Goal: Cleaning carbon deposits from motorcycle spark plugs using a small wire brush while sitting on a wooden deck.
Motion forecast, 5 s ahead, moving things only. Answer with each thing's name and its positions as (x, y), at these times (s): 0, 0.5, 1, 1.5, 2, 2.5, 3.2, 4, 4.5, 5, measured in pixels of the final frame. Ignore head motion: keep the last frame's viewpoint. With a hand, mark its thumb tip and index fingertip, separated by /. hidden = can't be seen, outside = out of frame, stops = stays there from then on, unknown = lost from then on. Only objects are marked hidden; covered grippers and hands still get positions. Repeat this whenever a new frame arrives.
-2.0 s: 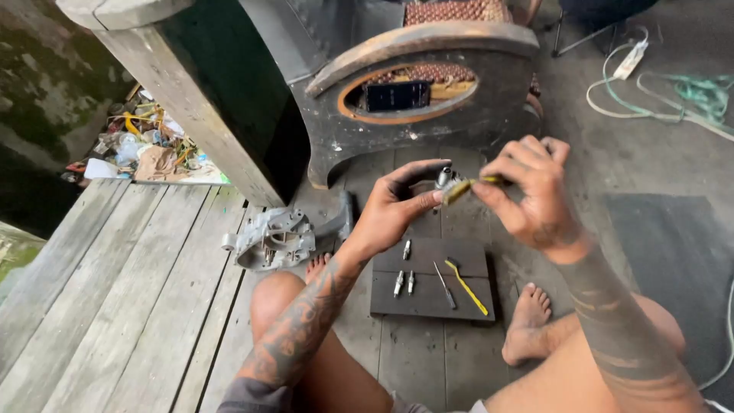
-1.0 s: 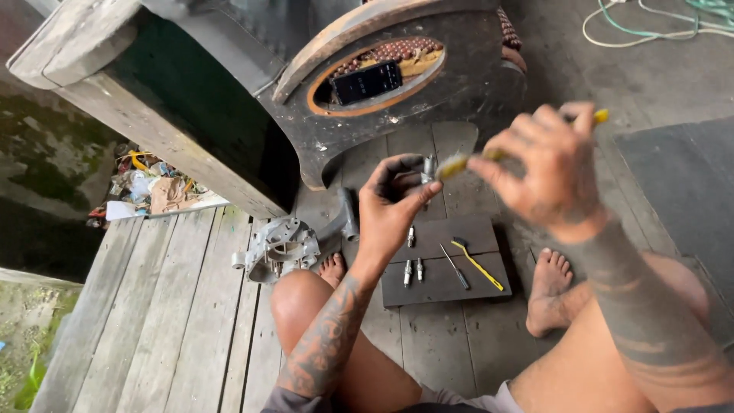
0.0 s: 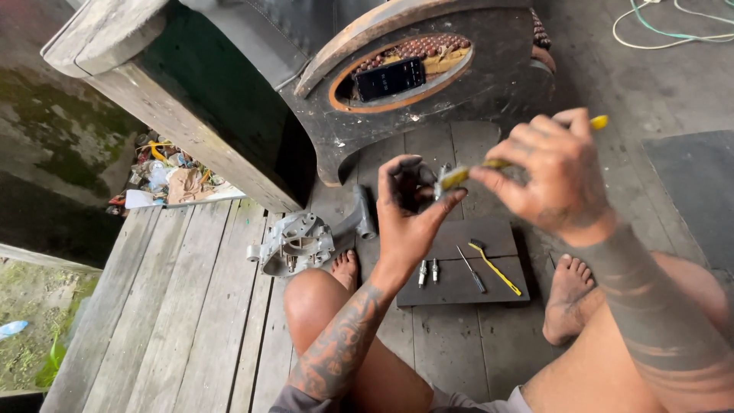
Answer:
metal spark plug: (442, 187) (439, 183) (450, 186) (449, 184) (449, 183) (446, 180) (453, 174) (467, 184) stops
yellow-handled wire brush: (513, 156) (518, 149) (520, 149) (536, 152) (526, 160) (525, 160) (531, 162) (540, 166) (538, 165) (533, 168)
left hand: (460, 198)/(419, 161) (448, 198)/(415, 172) (458, 212)/(439, 178) (451, 208)/(439, 183) (454, 204)/(440, 183) (448, 199)/(441, 178) (447, 192)/(455, 172) (460, 199)/(470, 185) (457, 200)/(465, 182) (463, 204)/(466, 189)
right hand: (468, 171)/(491, 167) (476, 160)/(496, 157) (482, 158)/(499, 158) (494, 157)/(515, 162) (481, 167)/(498, 166) (481, 166)/(501, 166) (486, 168)/(506, 170) (499, 171)/(520, 172) (502, 169)/(520, 171) (494, 175)/(512, 173)

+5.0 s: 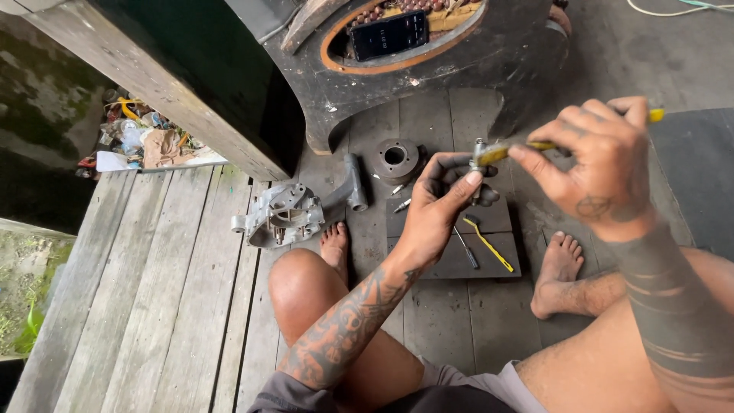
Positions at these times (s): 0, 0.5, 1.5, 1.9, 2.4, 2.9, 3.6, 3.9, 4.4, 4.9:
left hand: (473, 180)/(476, 163) (470, 173)/(478, 157) (464, 173)/(470, 158) (462, 172)/(472, 158) (461, 171)/(471, 158) (463, 175)/(466, 158) (471, 179)/(464, 163) (467, 177)/(466, 160) (471, 182)/(467, 162) (466, 178)/(472, 160)

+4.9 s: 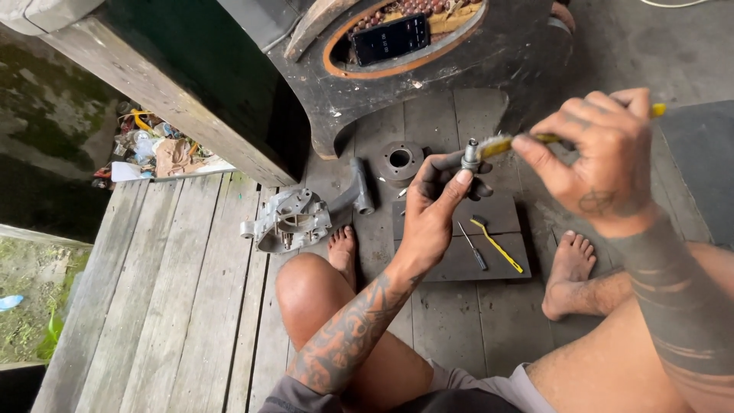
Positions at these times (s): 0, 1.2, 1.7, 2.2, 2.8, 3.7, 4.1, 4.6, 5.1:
metal spark plug: (470, 159) (471, 164) (468, 181) (471, 179) (468, 182) (471, 182) (469, 185) (477, 178) (490, 177)
yellow-handled wire brush: (560, 135) (566, 128) (549, 137) (553, 143) (563, 139) (565, 135) (550, 146) stops
left hand: (465, 177)/(471, 159) (457, 175)/(473, 159) (455, 177)/(481, 175) (459, 187)/(473, 172) (466, 195)/(468, 173) (455, 193)/(469, 176) (457, 183)/(478, 179) (466, 183)/(479, 167) (481, 191)/(487, 171)
right hand: (513, 141)/(532, 143) (521, 132)/(541, 132) (515, 154)/(523, 153) (524, 161)/(527, 157) (528, 156)/(540, 156) (528, 153)/(542, 148) (514, 164)/(528, 157) (502, 163)/(525, 161) (505, 161)/(528, 155)

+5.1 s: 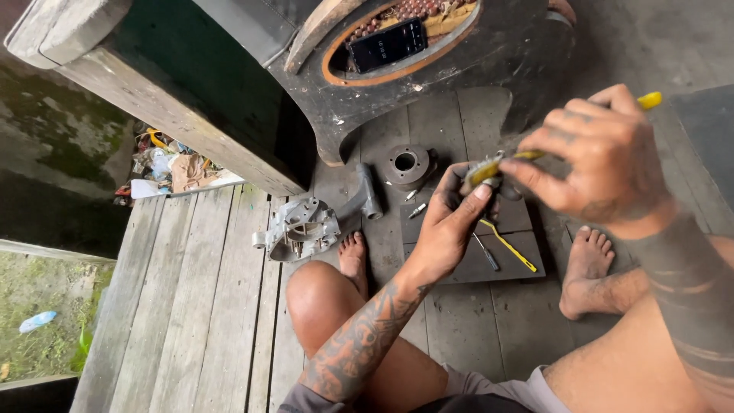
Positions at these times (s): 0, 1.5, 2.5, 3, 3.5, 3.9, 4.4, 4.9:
metal spark plug: (491, 178) (476, 176) (472, 163) (475, 159) (466, 156) (463, 159) (468, 169) (466, 169)
yellow-handled wire brush: (550, 146) (549, 146) (541, 140) (540, 139) (542, 134) (538, 133) (536, 137) (533, 142)
left hand: (482, 192)/(488, 172) (483, 196)/(491, 171) (477, 178)/(481, 160) (476, 176)/(490, 158) (463, 166)/(480, 156) (458, 166)/(483, 163) (455, 168)/(483, 176) (459, 174)/(479, 174)
right hand: (504, 161)/(528, 154) (502, 164)/(527, 156) (498, 153)/(520, 151) (498, 149)/(519, 149) (500, 144)/(521, 147) (495, 145)/(521, 145) (491, 150)/(518, 151) (485, 151)/(516, 154)

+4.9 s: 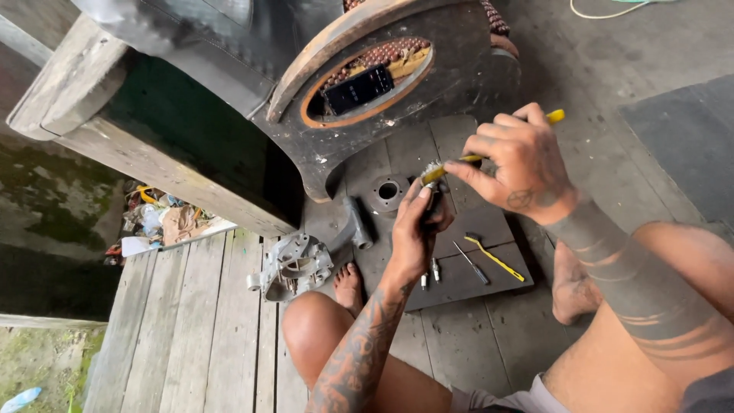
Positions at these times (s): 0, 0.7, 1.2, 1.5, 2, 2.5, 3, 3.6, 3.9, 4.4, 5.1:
metal spark plug: (431, 184) (436, 177) (431, 174) (429, 177) (427, 178) (442, 181) (442, 184) (442, 217) (452, 220) (452, 227) (456, 223)
yellow-handled wire brush: (484, 153) (485, 151) (502, 131) (499, 139) (501, 134) (507, 124) (545, 111) (491, 174) (499, 176) (497, 156) (483, 166)
left hand: (424, 189)/(444, 186) (429, 184)/(444, 180) (428, 187)/(445, 184) (425, 189)/(444, 188) (424, 190)/(443, 190) (436, 195)/(451, 192) (430, 200)/(447, 197) (435, 222)/(438, 213) (434, 220)/(440, 217) (436, 223)/(435, 222) (439, 214)/(447, 217)
right hand: (444, 166)/(472, 165) (443, 165)/(473, 162) (455, 145)/(481, 144) (459, 150)/(483, 147) (460, 147)/(483, 142) (473, 133)/(489, 130) (508, 127)/(523, 115) (456, 186)/(489, 181) (469, 182)/(494, 186) (464, 162)/(482, 163) (449, 170)/(471, 174)

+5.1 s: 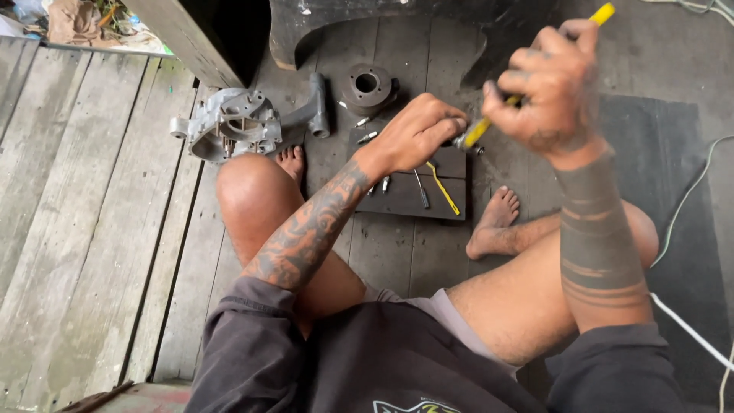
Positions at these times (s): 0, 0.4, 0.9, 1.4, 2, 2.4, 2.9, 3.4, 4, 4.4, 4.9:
metal spark plug: (466, 143) (470, 141) (459, 156) (463, 150) (472, 117) (474, 108) (468, 121) (466, 100) (480, 93) (480, 93) (477, 82)
yellow-handled wire brush: (524, 89) (537, 88) (529, 99) (533, 98) (536, 92) (584, 60) (550, 82) (536, 81) (565, 62) (563, 71) (583, 61)
left hand: (457, 125)/(456, 135) (461, 123)/(470, 122) (456, 133)/(439, 140) (458, 130)/(444, 133) (457, 104)/(448, 114) (462, 88)/(449, 107) (457, 103)/(444, 125) (462, 71)/(468, 115) (469, 102)/(478, 109) (477, 103)/(482, 104) (466, 92)/(479, 100)
right hand: (487, 81)/(506, 95) (495, 79)/(518, 97) (492, 94)/(516, 111) (496, 89)/(518, 106) (503, 77)/(521, 99) (554, 42)/(567, 66) (511, 74)/(532, 96) (491, 89)/(511, 96) (516, 71)/(540, 65) (515, 77)/(541, 72) (525, 68)/(555, 64)

